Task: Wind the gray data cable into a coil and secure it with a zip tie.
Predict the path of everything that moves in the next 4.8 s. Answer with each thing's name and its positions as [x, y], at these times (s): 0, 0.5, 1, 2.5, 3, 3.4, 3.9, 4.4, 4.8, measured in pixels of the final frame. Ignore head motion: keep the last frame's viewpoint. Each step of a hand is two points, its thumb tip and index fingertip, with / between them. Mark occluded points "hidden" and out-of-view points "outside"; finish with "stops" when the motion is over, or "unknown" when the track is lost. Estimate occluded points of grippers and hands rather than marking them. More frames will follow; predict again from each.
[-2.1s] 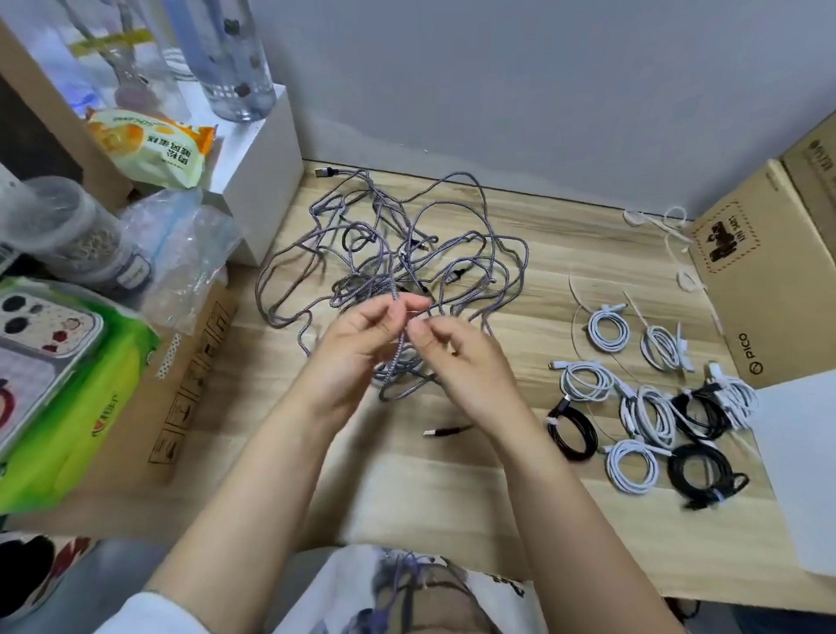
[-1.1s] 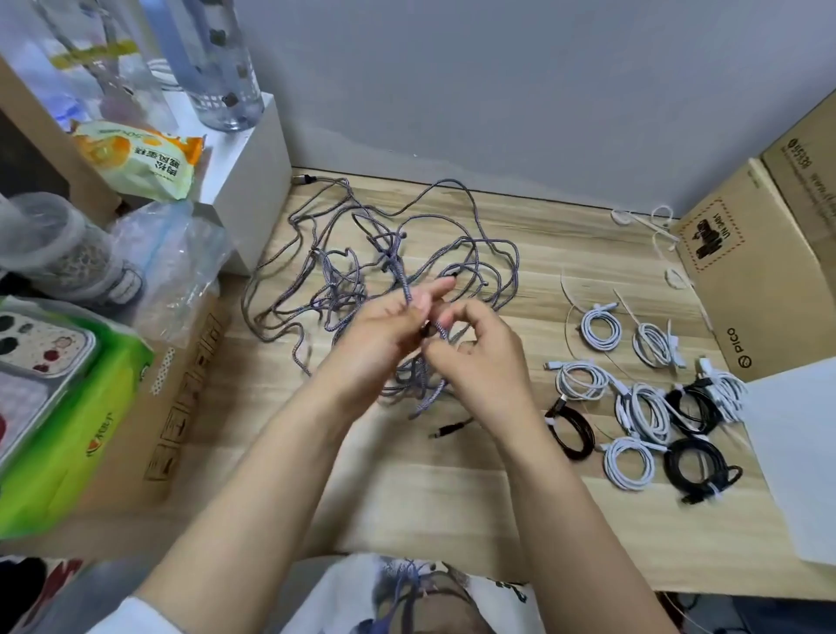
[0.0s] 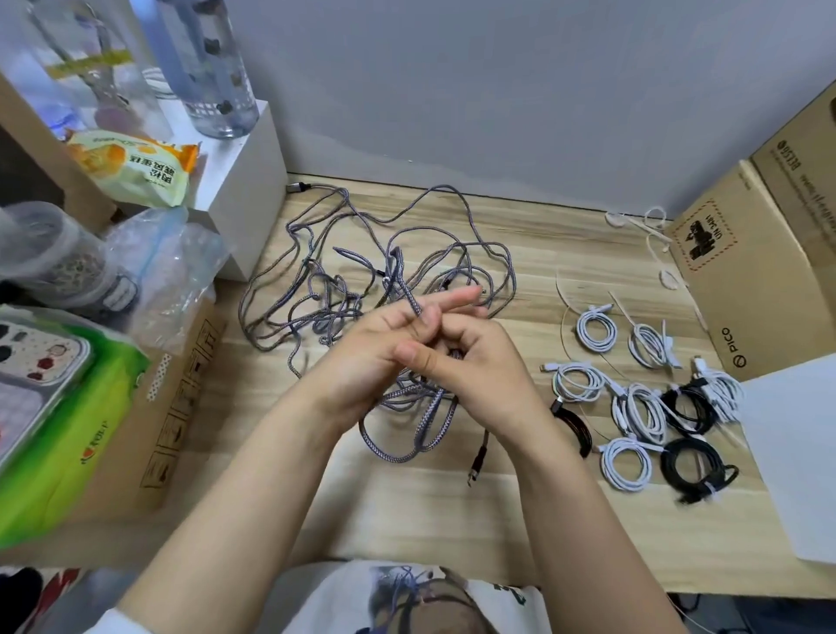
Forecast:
gray braided data cable: [428, 386] [450, 365] [436, 358] [423, 359] [455, 364] [457, 344] [436, 342] [502, 340] [479, 321]
left hand: [463, 317]/[482, 301] [360, 252]/[353, 255] [410, 287]/[435, 282] [412, 285]/[416, 278] [387, 248]/[398, 245] [385, 239]/[406, 237] [441, 287]/[473, 272] [375, 246]/[375, 244] [410, 239]/[450, 244]
right hand: [389, 348]/[428, 364] [411, 357]/[482, 391] [425, 294]/[426, 308] [387, 326]/[383, 353] [387, 342]/[384, 366] [422, 316]/[422, 330] [406, 306]/[418, 328] [433, 320]/[470, 367] [451, 280]/[450, 313]

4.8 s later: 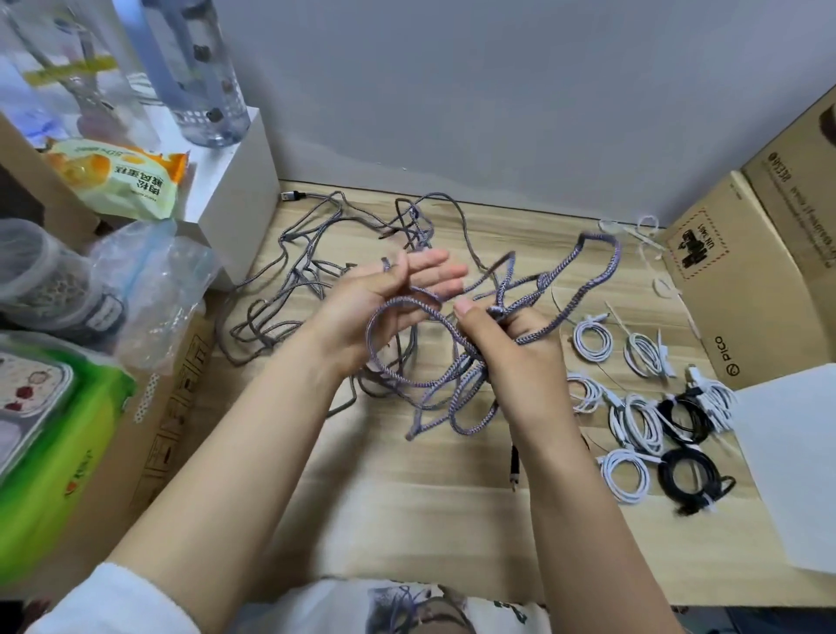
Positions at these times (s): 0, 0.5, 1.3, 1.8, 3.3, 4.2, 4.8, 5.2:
gray braided data cable: [481, 340] [462, 348] [527, 322] [472, 323] [466, 333] [507, 348] [488, 326] [487, 307]
left hand: [408, 254]/[449, 259] [433, 273]/[472, 258] [331, 258]/[340, 257] [440, 279]/[471, 284] [416, 245]/[433, 256] [370, 250]/[353, 269] [363, 250]/[347, 253] [453, 315]/[435, 297]
right hand: [452, 299]/[453, 335] [415, 323]/[423, 325] [483, 289]/[517, 358] [405, 308]/[414, 294] [413, 316]/[419, 333] [444, 370]/[496, 384] [446, 320]/[457, 332] [447, 285]/[457, 265]

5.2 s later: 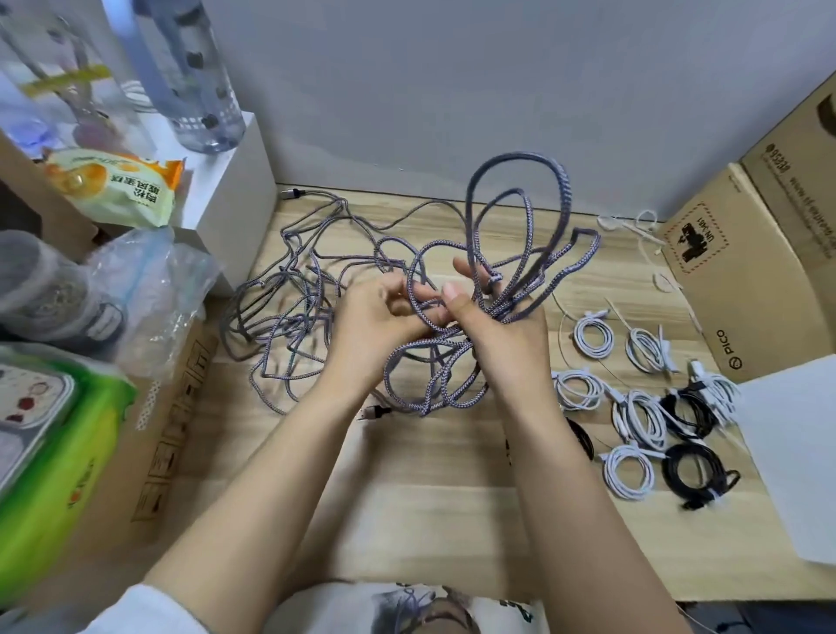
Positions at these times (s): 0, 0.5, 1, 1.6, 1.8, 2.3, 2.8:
gray braided data cable: [486, 307] [500, 318] [526, 326] [538, 323] [555, 323] [544, 321] [523, 334]
left hand: [453, 315]/[434, 299] [428, 282]/[426, 268] [420, 263]/[453, 278] [424, 288]/[447, 272] [395, 263]/[420, 254] [374, 266]/[387, 262] [458, 294]/[473, 306]
right hand: [446, 286]/[455, 266] [454, 295]/[451, 310] [489, 293]/[510, 322] [499, 293]/[520, 339] [530, 289]/[557, 322] [512, 299]/[536, 333] [478, 304]/[496, 341]

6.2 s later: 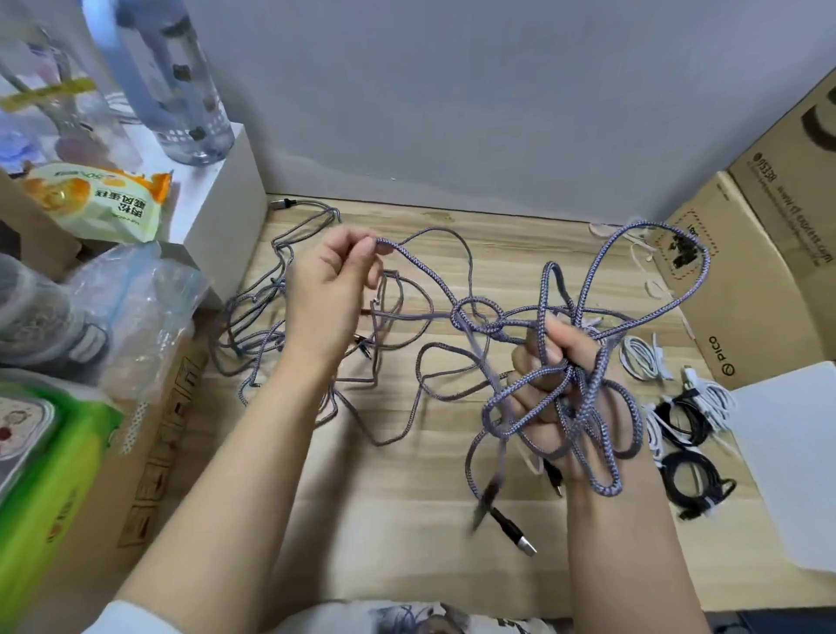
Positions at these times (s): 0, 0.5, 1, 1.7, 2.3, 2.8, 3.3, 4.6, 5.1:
gray braided data cable: [562, 366] [543, 355] [527, 368] [528, 362] [523, 356] [499, 356] [493, 363] [510, 356] [511, 379]
left hand: [371, 248]/[388, 267] [425, 290]/[452, 286] [327, 265]/[348, 271] [418, 281]/[419, 297] [446, 333]/[440, 296] [454, 336]/[467, 318] [456, 351]/[451, 327] [354, 304]/[377, 333] [283, 245]/[296, 301]

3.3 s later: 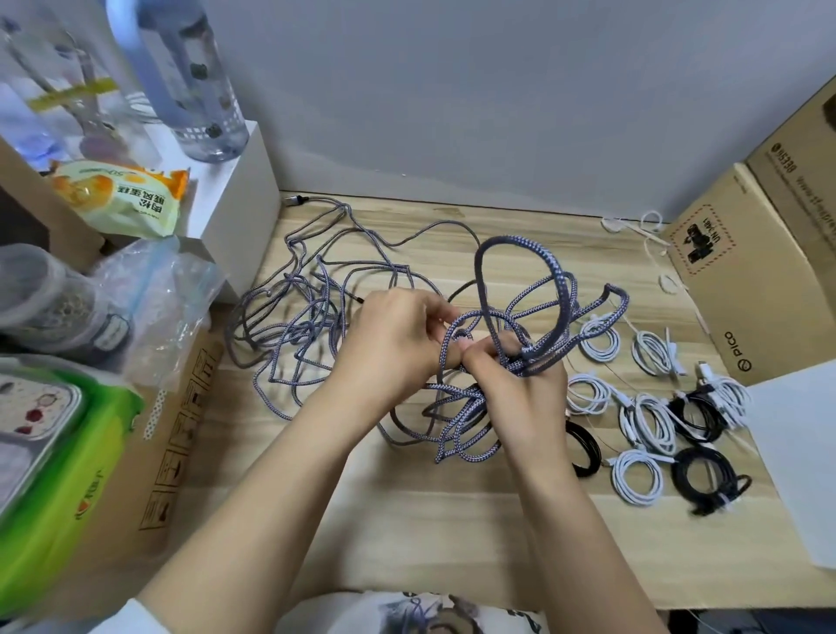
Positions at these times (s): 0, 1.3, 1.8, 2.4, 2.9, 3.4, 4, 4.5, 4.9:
gray braided data cable: [503, 353] [519, 346] [520, 368] [524, 386] [416, 422] [447, 333] [398, 422] [429, 451] [472, 451]
tangled bunch of gray cables: [316, 301] [316, 301] [316, 301] [316, 301] [340, 306] [365, 246] [386, 266] stops
left hand: [466, 342]/[461, 318] [365, 295]/[388, 322] [297, 235]/[311, 288] [329, 259]/[339, 265] [338, 371]/[342, 394] [372, 293]/[381, 308] [372, 312]/[397, 322] [443, 379]/[442, 360] [423, 340]/[413, 366]
right hand: [459, 339]/[462, 362] [494, 328]/[508, 333] [499, 357]/[510, 368] [519, 370]/[531, 377] [411, 397]/[406, 402] [445, 308]/[447, 314] [386, 411]/[416, 401] [439, 351]/[415, 354] [530, 325]/[502, 359]

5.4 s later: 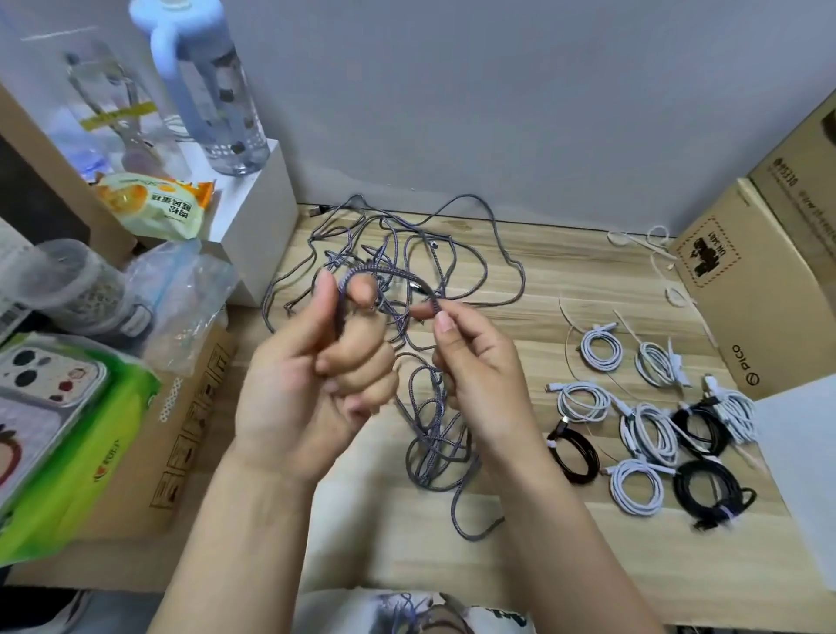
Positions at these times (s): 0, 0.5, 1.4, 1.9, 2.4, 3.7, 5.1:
gray braided data cable: [434, 412] [434, 437] [465, 476] [449, 495] [460, 494] [428, 442] [458, 458]
left hand: [367, 275]/[400, 290] [389, 285]/[390, 270] [442, 365]/[482, 415] [400, 320]/[414, 289] [428, 361]/[442, 377] [337, 264]/[346, 262] [435, 336]/[453, 325]
right hand: [432, 313]/[410, 309] [380, 374]/[411, 407] [423, 346]/[434, 354] [382, 395]/[380, 435] [384, 409]/[399, 431] [415, 421]/[415, 431] [440, 415]/[445, 451]

